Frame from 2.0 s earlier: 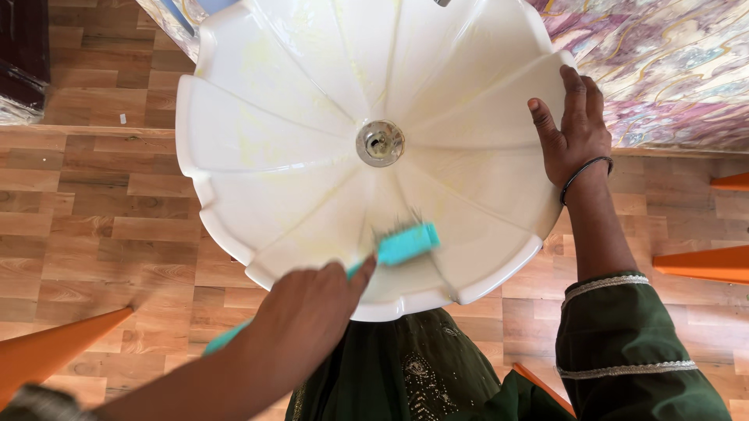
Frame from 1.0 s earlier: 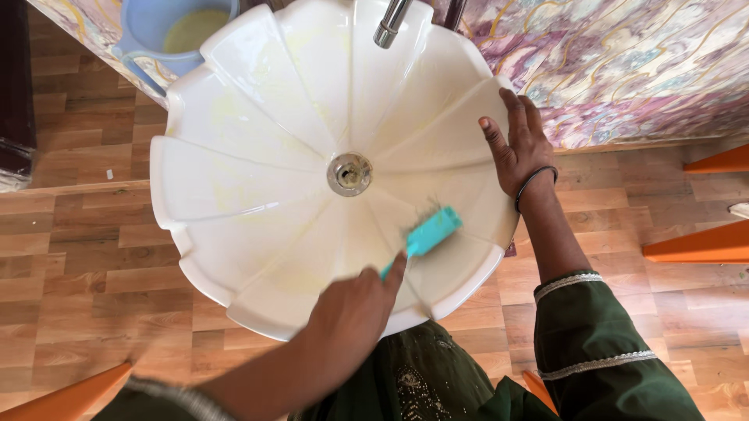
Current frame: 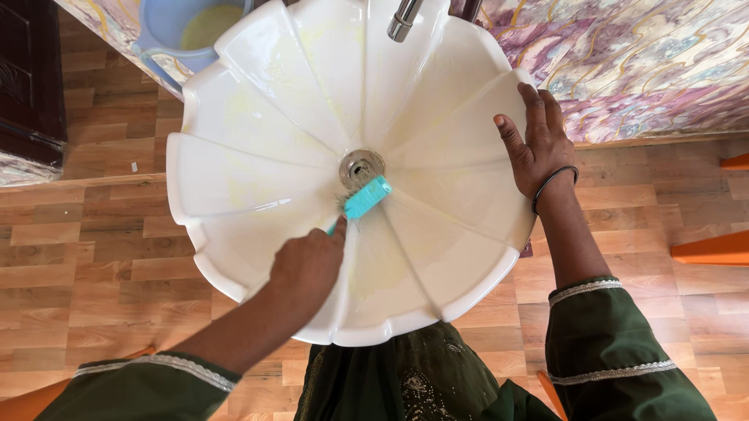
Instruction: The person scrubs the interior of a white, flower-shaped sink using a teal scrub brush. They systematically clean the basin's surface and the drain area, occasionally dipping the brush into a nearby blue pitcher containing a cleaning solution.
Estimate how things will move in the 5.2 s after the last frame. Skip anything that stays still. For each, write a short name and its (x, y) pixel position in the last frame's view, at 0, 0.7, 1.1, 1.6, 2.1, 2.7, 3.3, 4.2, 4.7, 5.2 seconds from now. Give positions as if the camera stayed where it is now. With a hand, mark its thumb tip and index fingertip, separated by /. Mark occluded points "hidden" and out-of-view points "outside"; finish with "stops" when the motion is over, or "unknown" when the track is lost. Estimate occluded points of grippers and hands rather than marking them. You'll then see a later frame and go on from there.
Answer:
teal scrub brush: (335, 226) (326, 189) (336, 180) (316, 170) (333, 183) (331, 181) (331, 190) (333, 175) (320, 183) (308, 158)
left hand: (321, 244)/(334, 210) (321, 210)/(327, 194) (327, 195)/(335, 176) (313, 188)/(316, 178) (318, 211)/(331, 180) (321, 201)/(326, 179) (324, 201)/(335, 176) (323, 190)/(327, 176) (316, 191)/(322, 186) (300, 172)/(317, 141)

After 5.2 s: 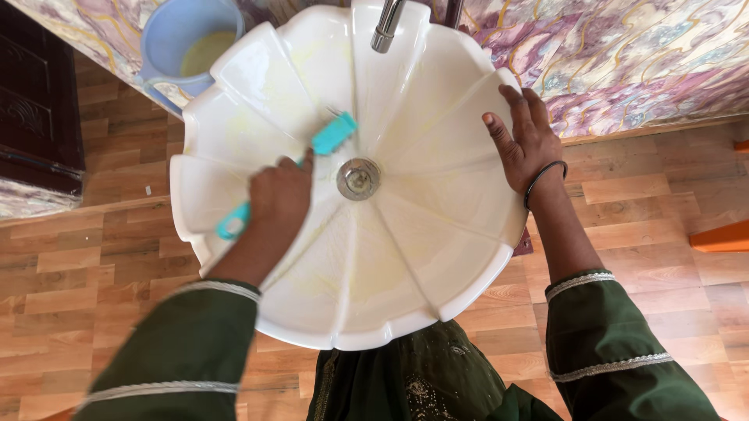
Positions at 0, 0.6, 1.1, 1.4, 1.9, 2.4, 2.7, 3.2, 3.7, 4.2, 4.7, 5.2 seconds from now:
teal scrub brush: (300, 164) (368, 204) (354, 193) (343, 250) (321, 241) (327, 232) (346, 216) (341, 230) (366, 203) (379, 188) (324, 197) (308, 199)
left hand: (292, 179)/(308, 147) (356, 225)/(375, 189) (344, 212)/(357, 176) (328, 280)/(346, 232) (300, 264)/(318, 221) (310, 255)/(325, 215) (338, 242)/(348, 204) (335, 254)/(345, 216) (370, 206)/(361, 196) (239, 189)/(191, 165) (186, 182)/(183, 182) (166, 181)/(182, 179)
right hand: (489, 114)/(507, 83) (488, 108)/(506, 79) (511, 101)/(528, 75) (500, 103)/(526, 73) (498, 106)/(524, 74) (497, 106)/(522, 73) (496, 105)/(524, 72) (491, 103)/(523, 71) (378, 277)/(370, 218) (423, 214)/(401, 183) (375, 235)/(345, 203) (363, 222)/(324, 200)

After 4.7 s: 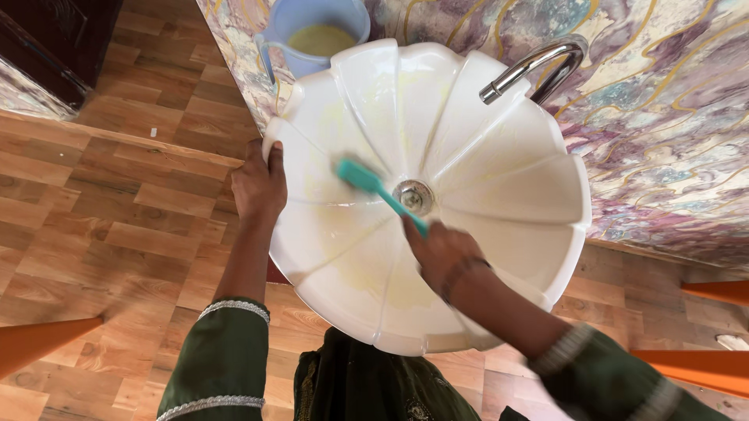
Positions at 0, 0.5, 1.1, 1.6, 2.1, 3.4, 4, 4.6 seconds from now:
teal scrub brush: (396, 206) (389, 202) (362, 248) (367, 268) (371, 278) (377, 175) (408, 196) (413, 211)
left hand: (277, 146)/(266, 144) (263, 137)/(267, 141) (253, 138)/(264, 142) (215, 136)/(273, 137) (204, 141)/(271, 134) (256, 135)/(269, 138) (263, 136)/(271, 146) (265, 136)/(265, 141)
right hand: (431, 255)/(411, 218) (433, 240)/(403, 209) (404, 285)/(381, 251) (410, 313)/(389, 278) (433, 326)/(397, 287) (411, 215)/(392, 187) (437, 229)/(422, 208) (445, 236)/(422, 213)

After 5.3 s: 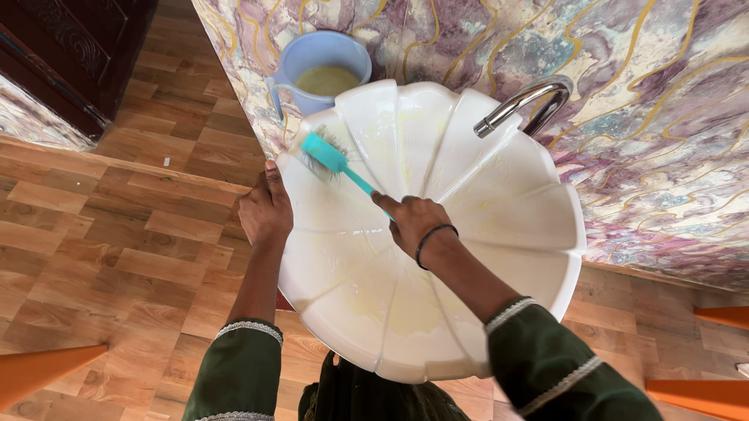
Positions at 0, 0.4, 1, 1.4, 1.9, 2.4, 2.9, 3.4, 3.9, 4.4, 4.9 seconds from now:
teal scrub brush: (357, 180) (391, 196) (377, 174) (410, 207) (426, 221) (443, 219) (437, 226) (443, 217) (444, 195) (442, 164) (445, 156)
left hand: (271, 163)/(277, 173) (272, 163)/(278, 177) (280, 168)/(278, 176) stops
right hand: (399, 225)/(380, 196) (432, 235)/(406, 211) (414, 222)/(396, 190) (446, 251)/(424, 219) (461, 264)/(444, 233) (475, 258)/(464, 233) (472, 267)/(453, 240) (470, 249)/(458, 231) (471, 232)/(458, 212) (462, 207)/(451, 180) (464, 203)/(454, 177)

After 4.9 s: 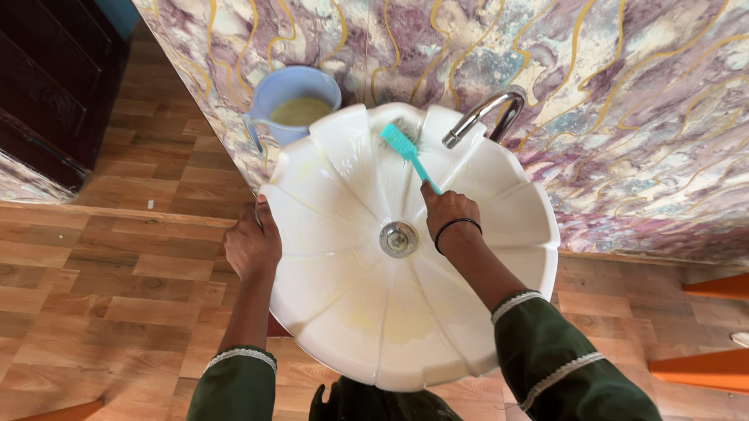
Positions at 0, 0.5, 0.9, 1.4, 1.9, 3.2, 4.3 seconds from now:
teal scrub brush: (419, 168) (431, 171) (454, 203) (459, 180) (483, 181) (470, 197) (462, 240)
right hand: (442, 211)/(430, 187) (452, 211)/(444, 187) (481, 238)/(466, 215) (484, 216)/(473, 193) (499, 220)/(494, 200) (491, 227)/(486, 204) (492, 267)/(478, 244)

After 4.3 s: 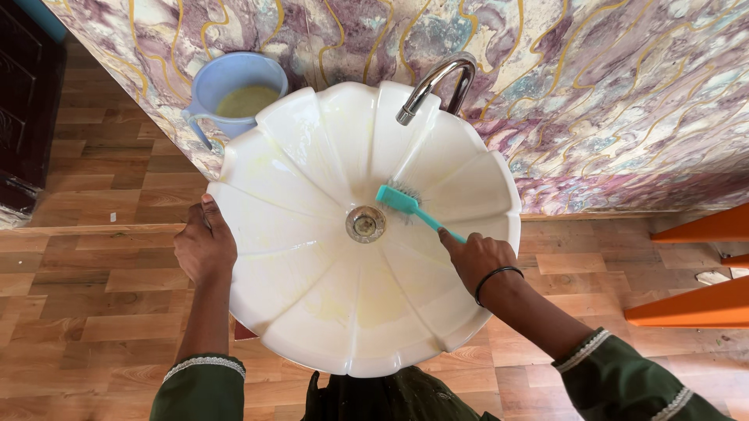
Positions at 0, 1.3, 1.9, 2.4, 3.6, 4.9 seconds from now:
teal scrub brush: (429, 221) (440, 266) (416, 315) (443, 356) (326, 223) (341, 258)
left hand: (208, 196)/(211, 209) (202, 194)/(207, 207) (198, 193)/(202, 204) (199, 195)/(205, 208) (183, 197)/(202, 201) (190, 198)/(206, 208)
right hand: (461, 245)/(445, 223) (480, 298)/(459, 269) (466, 337)/(439, 316) (537, 400)/(476, 359) (367, 263)/(338, 240) (398, 290)/(364, 265)

